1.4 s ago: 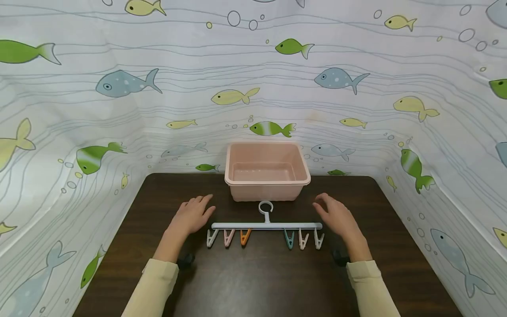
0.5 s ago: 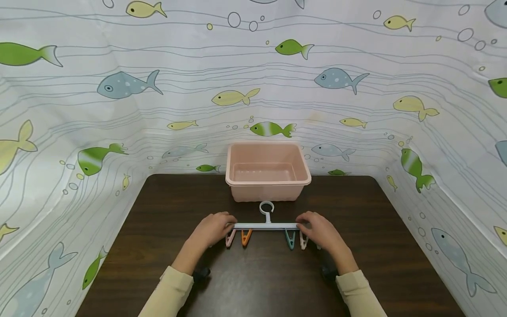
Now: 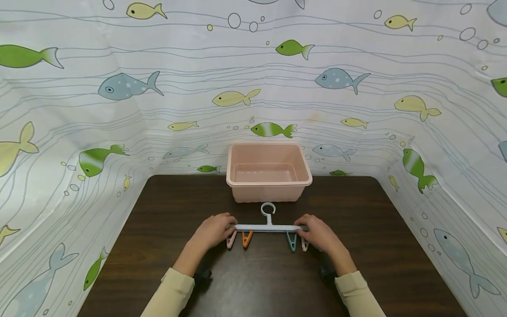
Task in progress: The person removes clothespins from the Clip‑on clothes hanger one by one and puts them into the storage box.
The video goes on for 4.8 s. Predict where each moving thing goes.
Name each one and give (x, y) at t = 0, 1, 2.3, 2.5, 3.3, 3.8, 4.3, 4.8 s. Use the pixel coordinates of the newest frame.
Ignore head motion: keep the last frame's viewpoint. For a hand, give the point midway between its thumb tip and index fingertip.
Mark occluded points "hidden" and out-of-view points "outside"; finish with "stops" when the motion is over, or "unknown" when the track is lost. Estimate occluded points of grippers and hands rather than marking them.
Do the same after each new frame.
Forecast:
white clip-on clothes hanger: (269, 228) (270, 231) (265, 221) (265, 221) (260, 215) (258, 213) (255, 210) (254, 209)
cream clothespin: (304, 244) (307, 248) hidden hidden hidden (295, 212) (294, 207) (294, 205)
teal clothespin: (292, 242) (292, 246) (284, 229) (283, 227) (281, 217) (277, 215) (276, 212) (276, 211)
left hand: (232, 230) (236, 226) (254, 225) (254, 224) (254, 222) (252, 219) stops
right hand: (292, 231) (293, 235) (290, 225) (290, 223) (287, 213) (311, 196) stops

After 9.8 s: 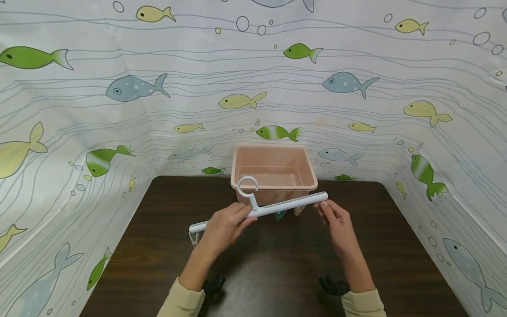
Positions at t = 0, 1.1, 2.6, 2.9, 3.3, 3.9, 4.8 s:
white clip-on clothes hanger: (257, 212) (253, 208) (249, 208) (249, 209) (247, 210) (248, 210) (244, 204)
white clothespin: (320, 207) (319, 203) (291, 168) (285, 166) (280, 172) hidden hidden
cream clothespin: (299, 210) (298, 204) (294, 204) (294, 205) (290, 205) (292, 206) (288, 195)
teal clothespin: (280, 214) (277, 209) (274, 208) (274, 210) (271, 210) (272, 211) (268, 202)
left hand: (251, 218) (246, 217) (243, 216) (243, 218) (241, 218) (242, 217) (238, 210)
right hand: (316, 206) (315, 206) (287, 171) (282, 170) (279, 173) (282, 168) (284, 177)

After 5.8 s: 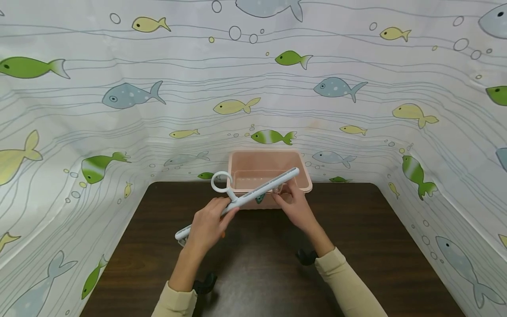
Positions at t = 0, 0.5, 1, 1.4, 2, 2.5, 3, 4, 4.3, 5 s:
white clip-on clothes hanger: (237, 203) (234, 202) (234, 203) (239, 207) (240, 207) (247, 207) stops
cream clothespin: (277, 190) (278, 191) (278, 193) (281, 196) (284, 190) (288, 190) (287, 189) (286, 191) (287, 192) (290, 195)
left hand: (231, 208) (229, 208) (229, 210) (233, 214) (236, 214) (242, 215) stops
right hand: (270, 187) (271, 188) (269, 195) (269, 195) (273, 192) (278, 189) (278, 190) (279, 192) (281, 192) (283, 196)

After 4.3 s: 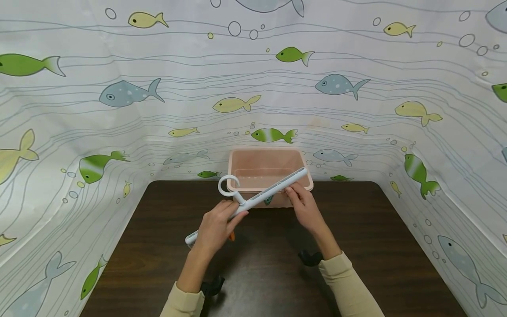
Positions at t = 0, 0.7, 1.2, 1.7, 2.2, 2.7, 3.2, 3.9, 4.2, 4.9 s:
cream clothespin: (288, 191) (291, 194) (291, 195) (291, 185) (288, 178) (286, 172) (277, 168) hidden hidden hidden
right hand: (282, 192) (283, 195) (285, 197) (287, 193) (284, 181) (283, 179) (277, 171) stops

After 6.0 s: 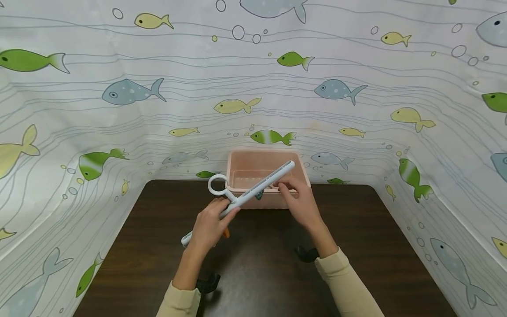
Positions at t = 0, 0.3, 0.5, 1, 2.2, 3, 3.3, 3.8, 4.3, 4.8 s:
teal clothespin: (259, 195) (260, 196) (260, 196) (261, 195) (266, 200) (267, 195) (267, 194) (269, 192) hidden hidden
right hand: (272, 185) (267, 190) (266, 191) (263, 194) (258, 202) stops

